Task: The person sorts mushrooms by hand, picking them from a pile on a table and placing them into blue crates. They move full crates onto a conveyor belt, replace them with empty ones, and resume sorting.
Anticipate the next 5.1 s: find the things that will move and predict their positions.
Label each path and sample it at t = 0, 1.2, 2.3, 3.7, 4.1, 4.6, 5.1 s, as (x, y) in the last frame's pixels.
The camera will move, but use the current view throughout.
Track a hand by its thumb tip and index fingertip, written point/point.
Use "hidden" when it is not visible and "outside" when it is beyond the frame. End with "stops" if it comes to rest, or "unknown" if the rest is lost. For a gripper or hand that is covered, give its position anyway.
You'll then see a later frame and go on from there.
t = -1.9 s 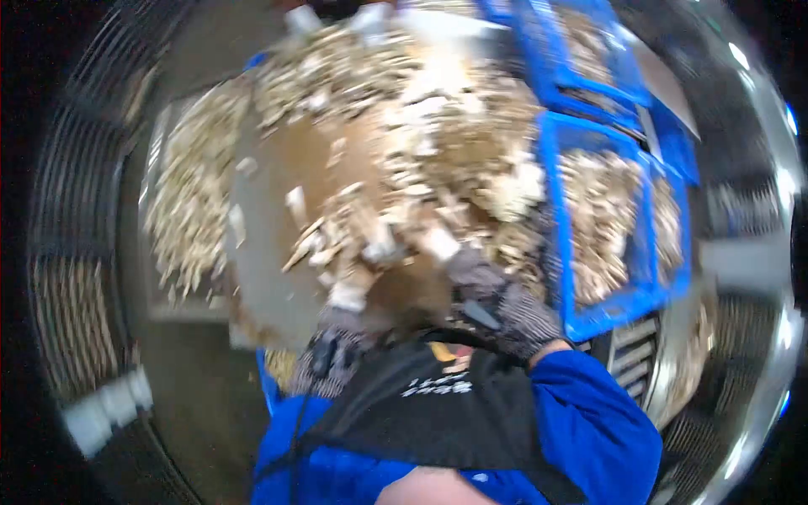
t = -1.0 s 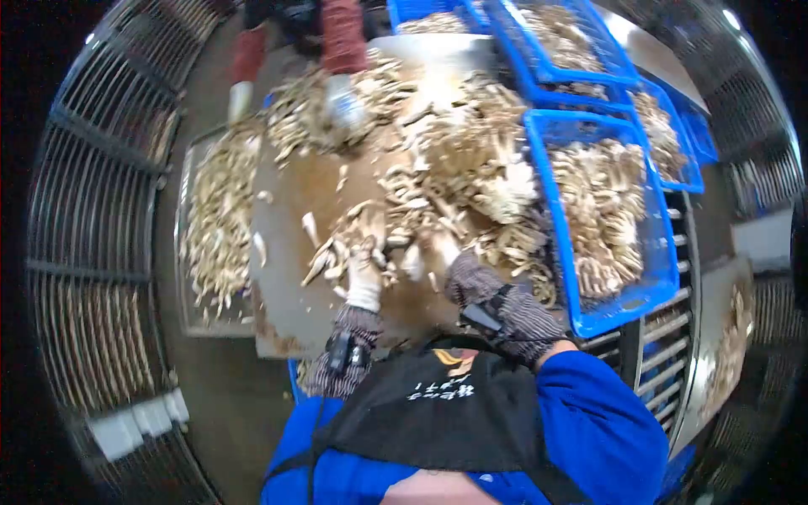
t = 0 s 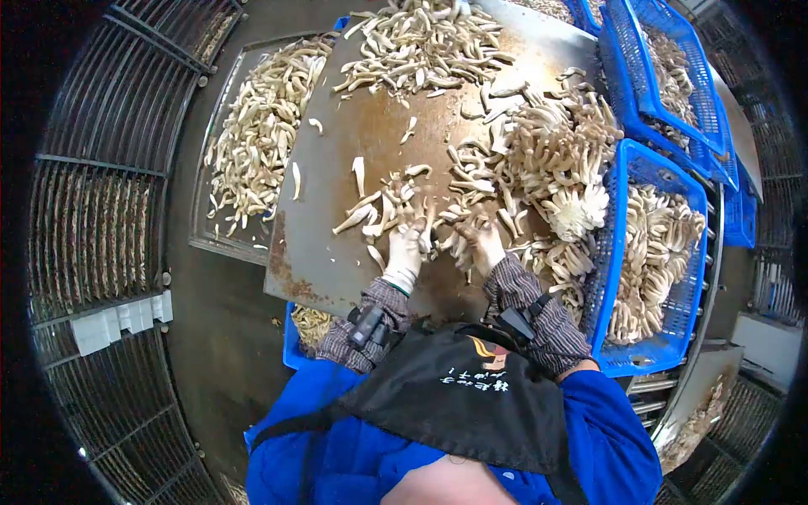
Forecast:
left hand: (425, 225)/(428, 227) (338, 167)/(341, 166) (453, 185)/(450, 158) (414, 195)/(410, 186) (412, 192)/(403, 179) (458, 271)/(470, 252) (508, 244)/(516, 262)
right hand: (457, 229)/(461, 218) (489, 208)/(500, 193) (559, 253)/(564, 247) (510, 262)/(526, 251) (520, 269)/(527, 260) (513, 249)/(515, 235) (529, 258)/(520, 254)

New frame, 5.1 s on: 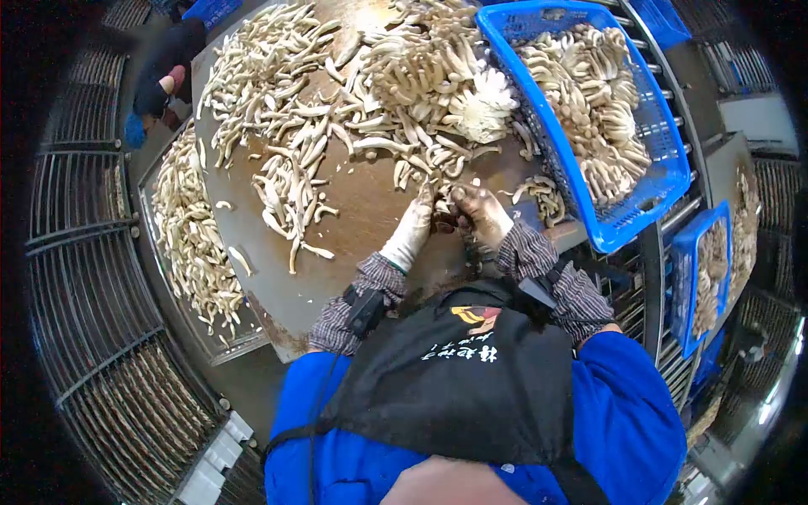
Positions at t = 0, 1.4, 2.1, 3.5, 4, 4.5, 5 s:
blue perforated plastic crate: outside outside outside outside outside outside (400, 59)
handful of dark mushroom scraps: (444, 215) (365, 275) (554, 305) hidden hidden hidden hidden
left hand: (428, 187)/(451, 196) (349, 266)/(361, 262) (552, 307)/(551, 307) (461, 74)/(431, 47) (451, 79)/(426, 53) (340, 0)/(354, 7) (310, 137)/(327, 122)
right hand: (456, 186)/(447, 187) (415, 203)/(421, 179) (577, 294)/(574, 288) outside outside outside (499, 146)/(484, 137)

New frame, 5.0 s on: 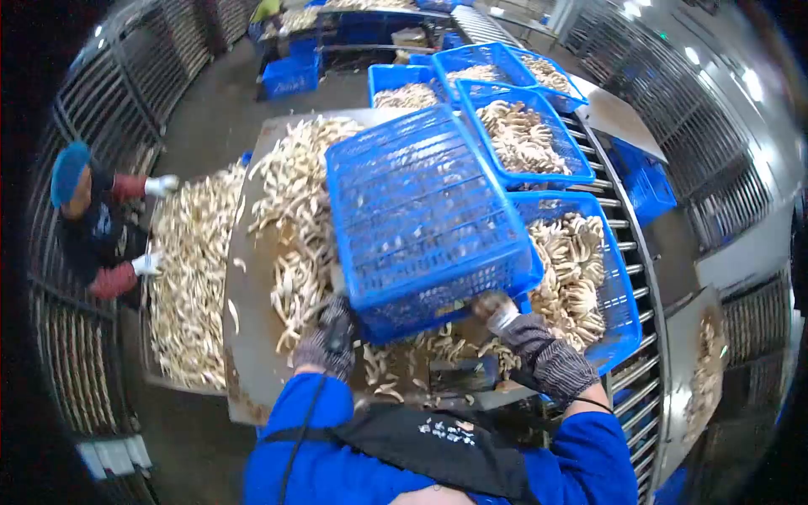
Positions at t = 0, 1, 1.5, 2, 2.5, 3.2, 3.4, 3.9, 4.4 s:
blue perforated plastic crate: (429, 221) outside (560, 504) (584, 496) (619, 443) hidden hidden hidden hidden
left hand: (345, 252)/(360, 247) (549, 501)/(556, 494) outside (540, 445)/(541, 439) (496, 433)/(501, 418) (269, 368)/(239, 373) (264, 318)/(254, 317) (327, 294)/(325, 286) (322, 337)/(323, 308)
right hand: (479, 305)/(470, 296) outside outside (568, 498)/(564, 497) (561, 458)/(557, 457) (432, 391)/(427, 379) (384, 352)/(380, 336) (344, 279)/(336, 268) (344, 246)/(343, 233)

